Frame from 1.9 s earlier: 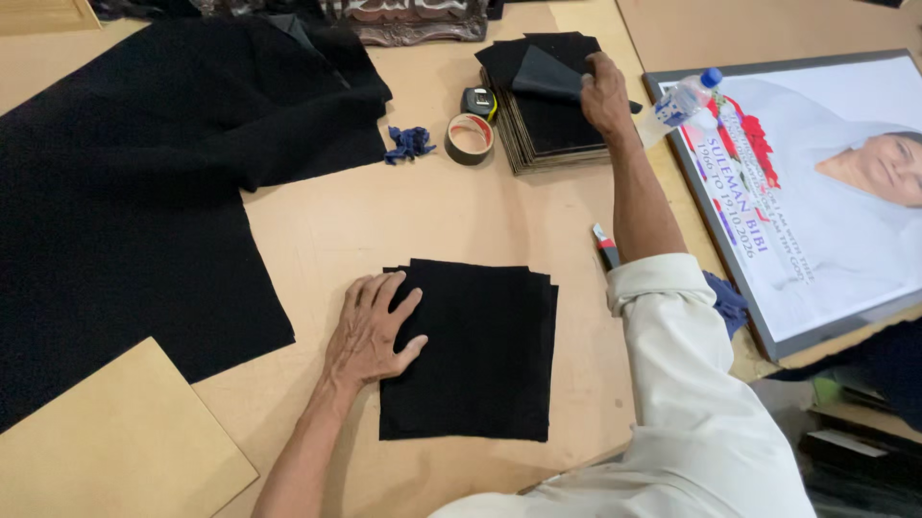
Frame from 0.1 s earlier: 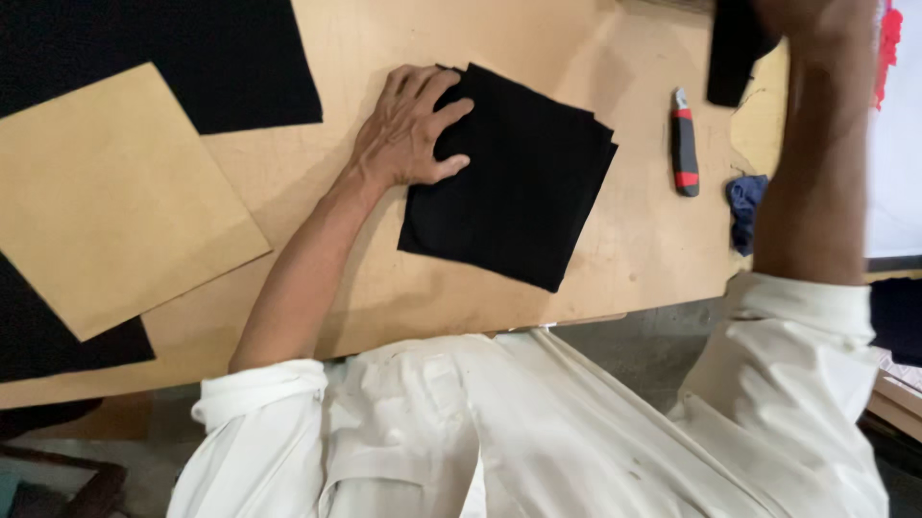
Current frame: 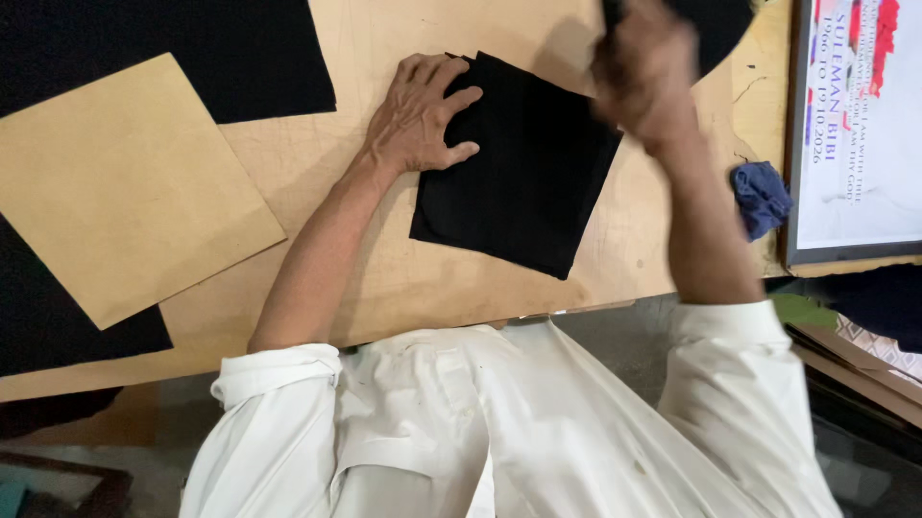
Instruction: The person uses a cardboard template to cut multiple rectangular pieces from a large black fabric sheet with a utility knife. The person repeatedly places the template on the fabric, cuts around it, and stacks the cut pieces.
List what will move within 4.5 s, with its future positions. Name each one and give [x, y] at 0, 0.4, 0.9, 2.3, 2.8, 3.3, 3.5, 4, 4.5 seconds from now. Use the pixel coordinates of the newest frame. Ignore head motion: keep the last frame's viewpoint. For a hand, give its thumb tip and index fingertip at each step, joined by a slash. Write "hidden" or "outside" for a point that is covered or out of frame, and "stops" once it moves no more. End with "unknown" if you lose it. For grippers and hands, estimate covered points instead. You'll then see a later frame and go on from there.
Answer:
black fabric square: [703, 29] [542, 140] [544, 173] [520, 169] hidden hidden hidden hidden hidden
black fabric square: hidden hidden hidden hidden [522, 141] [520, 154] [519, 153] [515, 165] hidden
left hand: [473, 154]/[475, 93] [467, 139]/[469, 95] [484, 139]/[492, 78] [451, 124]/[469, 88] [457, 107]/[464, 84] [468, 134]/[454, 114] [472, 115]/[452, 107] [475, 117]/[439, 92] [472, 146]/[448, 108]
right hand: [566, 91]/[568, 88] [513, 193]/[515, 185] [461, 250]/[479, 217] [704, 71]/[743, 18] [475, 178]/[485, 155] [561, 158]/[606, 139] [557, 158]/[591, 142] [565, 197]/[610, 182] [539, 208]/[584, 201]

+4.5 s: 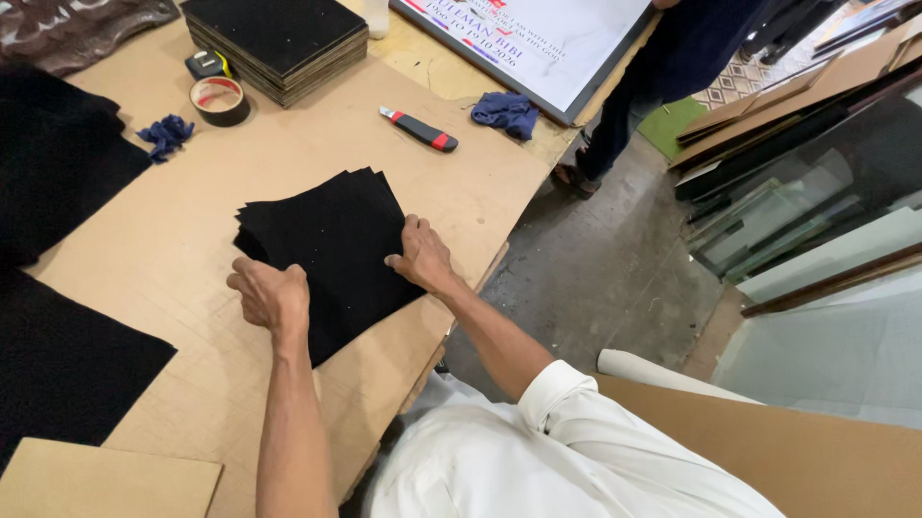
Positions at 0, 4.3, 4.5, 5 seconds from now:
left hand: [297, 274]/[257, 271] outside outside outside
right hand: [387, 261]/[409, 227] outside outside outside

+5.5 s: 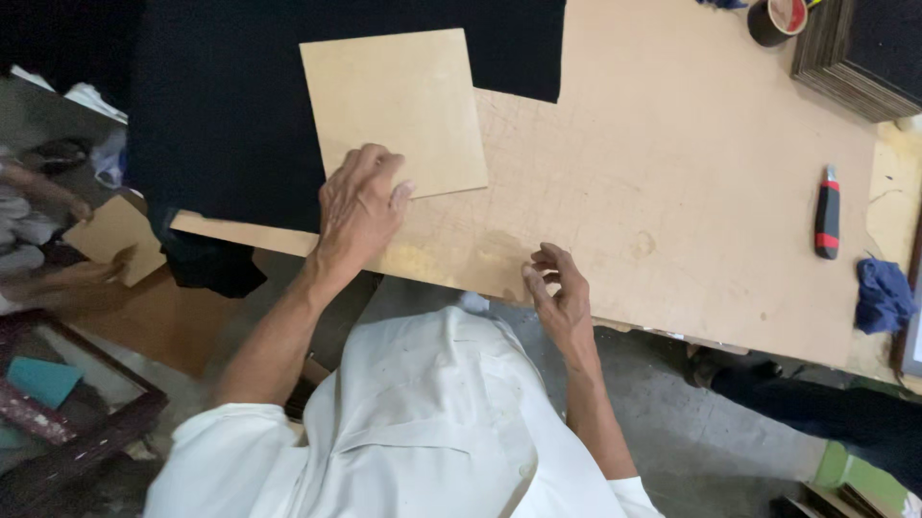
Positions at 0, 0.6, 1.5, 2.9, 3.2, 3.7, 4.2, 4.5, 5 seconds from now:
square cardboard template: [395, 115] [399, 119] [195, 66] [281, 213] [238, 161] [263, 124] [290, 127] [396, 130] [423, 112]
large black fabric sheet: [245, 94] [245, 94] [380, 16] [391, 17] [338, 59] [364, 41] [355, 15] [196, 59] [281, 90]
left hand: [407, 195]/[396, 169] [342, 162]/[324, 136] [199, 150]/[189, 109] [238, 292]/[226, 255] [222, 248]/[215, 215] [219, 201]/[210, 166] [236, 204]/[228, 171] [317, 175]/[311, 143] [367, 152]/[355, 126]
right hand: [528, 269]/[542, 246] [481, 156]/[487, 134] [536, 97]/[554, 69] outside [440, 94]/[404, 70] [443, 132]/[400, 98] [454, 134]/[425, 112] [518, 192]/[509, 171] [524, 219]/[517, 186]

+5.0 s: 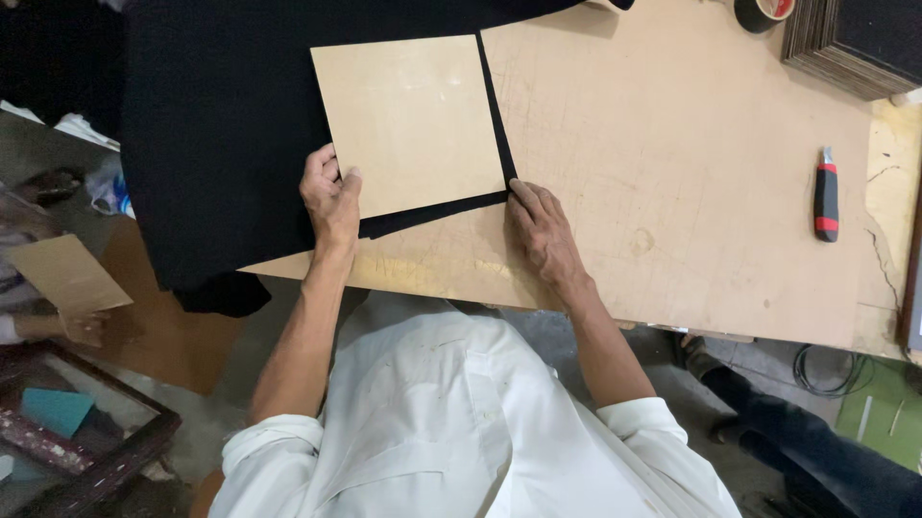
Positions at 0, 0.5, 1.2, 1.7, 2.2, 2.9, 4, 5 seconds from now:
red and black utility knife: [825, 197] [825, 197] [825, 197] [825, 197] [825, 197] [825, 197] [512, 135] [330, 101]
left hand: [357, 170]/[342, 144] [365, 183]/[348, 159] [368, 188]/[348, 168] [370, 188]/[349, 168] [357, 191]/[343, 158] [340, 197]/[346, 166] [305, 129]/[296, 71] [341, 144]/[331, 74]
right hand: [520, 225]/[511, 193] [527, 205]/[544, 167] [520, 204]/[534, 173] [518, 202]/[532, 173] [515, 198]/[526, 173] [519, 200]/[534, 173] [524, 168]/[539, 140] [363, 143]/[357, 102]

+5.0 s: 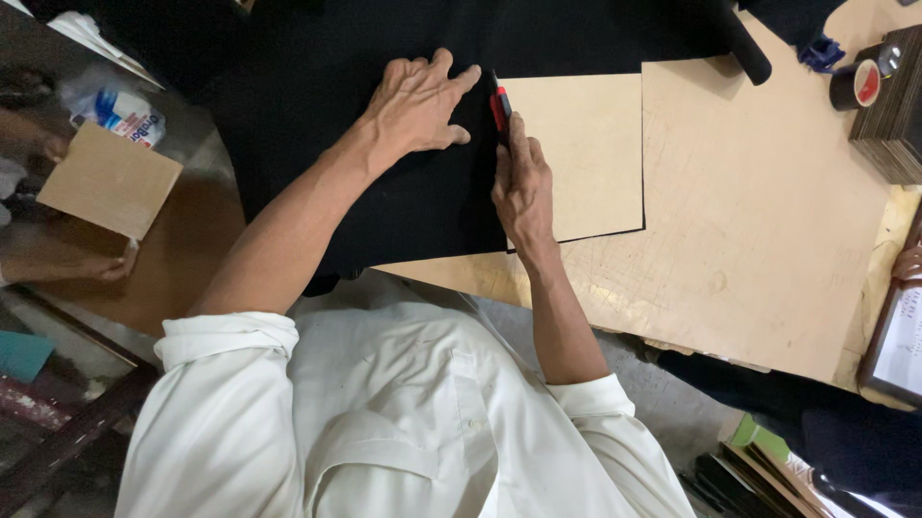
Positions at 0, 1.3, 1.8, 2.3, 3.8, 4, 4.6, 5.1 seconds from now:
red and black utility knife: [501, 112] [503, 184] [506, 261] [610, 289] [519, 65] [515, 67] [535, 66] [599, 62]
right hand: [504, 152]/[515, 113] [507, 219]/[515, 181] [510, 299]/[520, 263] [598, 317]/[616, 293] [547, 69]/[529, 44] [543, 69]/[526, 44] [575, 65]/[548, 45] [643, 63]/[618, 42]

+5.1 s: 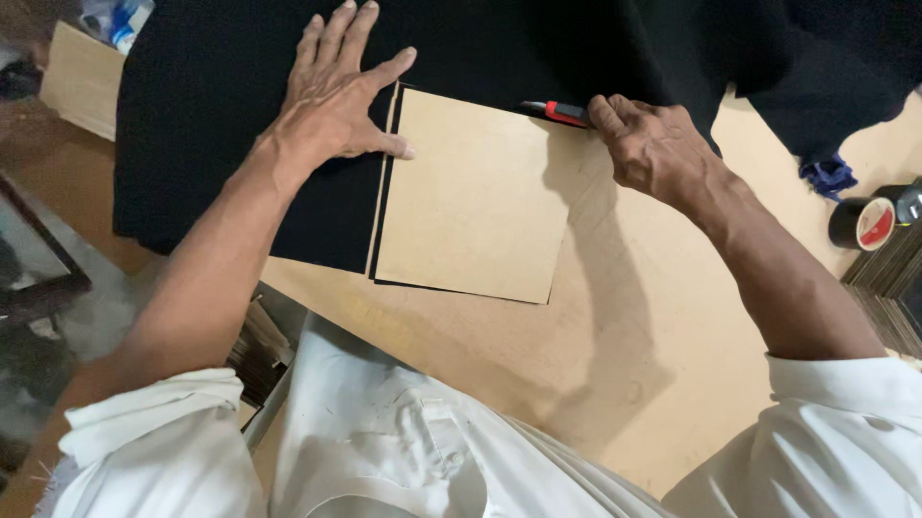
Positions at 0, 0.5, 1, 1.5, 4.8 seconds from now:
square cardboard template: [473, 194] [473, 194] [473, 194] [467, 211] [522, 260]
red and black utility knife: [568, 114] [650, 138] [705, 219] [700, 229] hidden
black fabric square: hidden [389, 187] [389, 187] [382, 170] [447, 210]
left hand: [410, 152]/[411, 54] [404, 150]/[406, 50] [408, 147]/[407, 58] [415, 177]/[408, 123] outside
right hand: [621, 130]/[597, 99] [696, 166]/[684, 133] [649, 259]/[681, 239] [534, 253]/[540, 249] [558, 330]/[578, 316]

